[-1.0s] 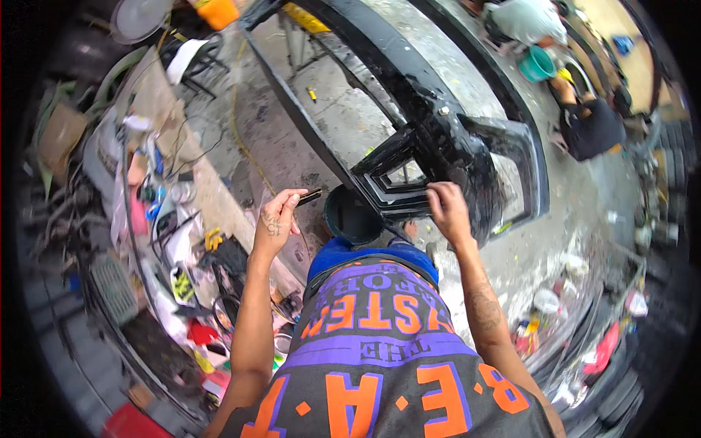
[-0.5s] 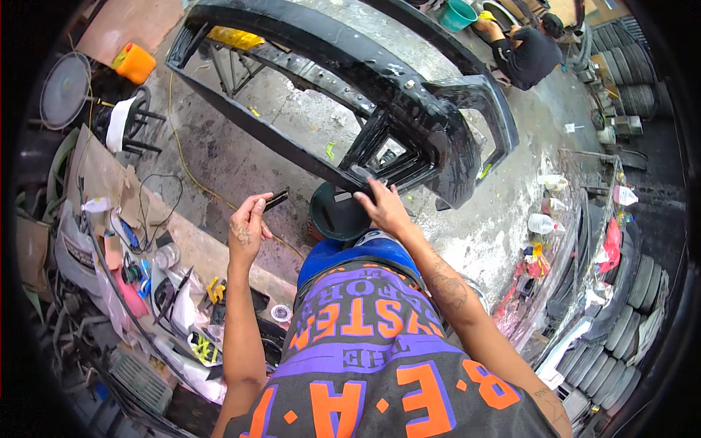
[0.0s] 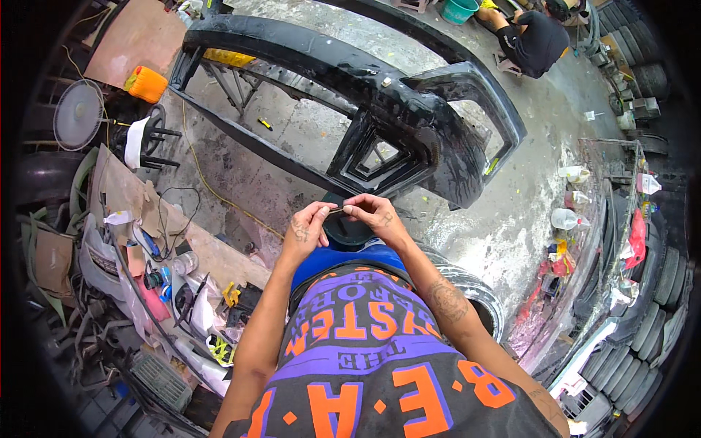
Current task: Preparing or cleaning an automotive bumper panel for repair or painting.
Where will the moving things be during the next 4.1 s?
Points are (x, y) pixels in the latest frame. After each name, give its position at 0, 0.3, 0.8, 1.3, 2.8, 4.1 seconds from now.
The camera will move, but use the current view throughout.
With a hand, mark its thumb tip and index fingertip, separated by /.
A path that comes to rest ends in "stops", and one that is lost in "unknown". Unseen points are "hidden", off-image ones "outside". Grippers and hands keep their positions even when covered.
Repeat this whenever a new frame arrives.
thin black sanding stick: (332, 210) (333, 204) (334, 194) hidden hidden hidden
small dark gray sandpaper piece: (341, 208) (347, 192) (332, 166) hidden hidden hidden
left hand: (325, 207)/(334, 208) (342, 201)/(337, 194) (331, 168)/(329, 170) (367, 179)/(368, 175) (358, 176)/(362, 168) (350, 177)/(353, 173)
right hand: (348, 208)/(346, 201) (361, 192)/(355, 192) (358, 196)/(361, 195) (420, 88)/(453, 74) (405, 81)/(443, 66) (398, 71)/(433, 60)

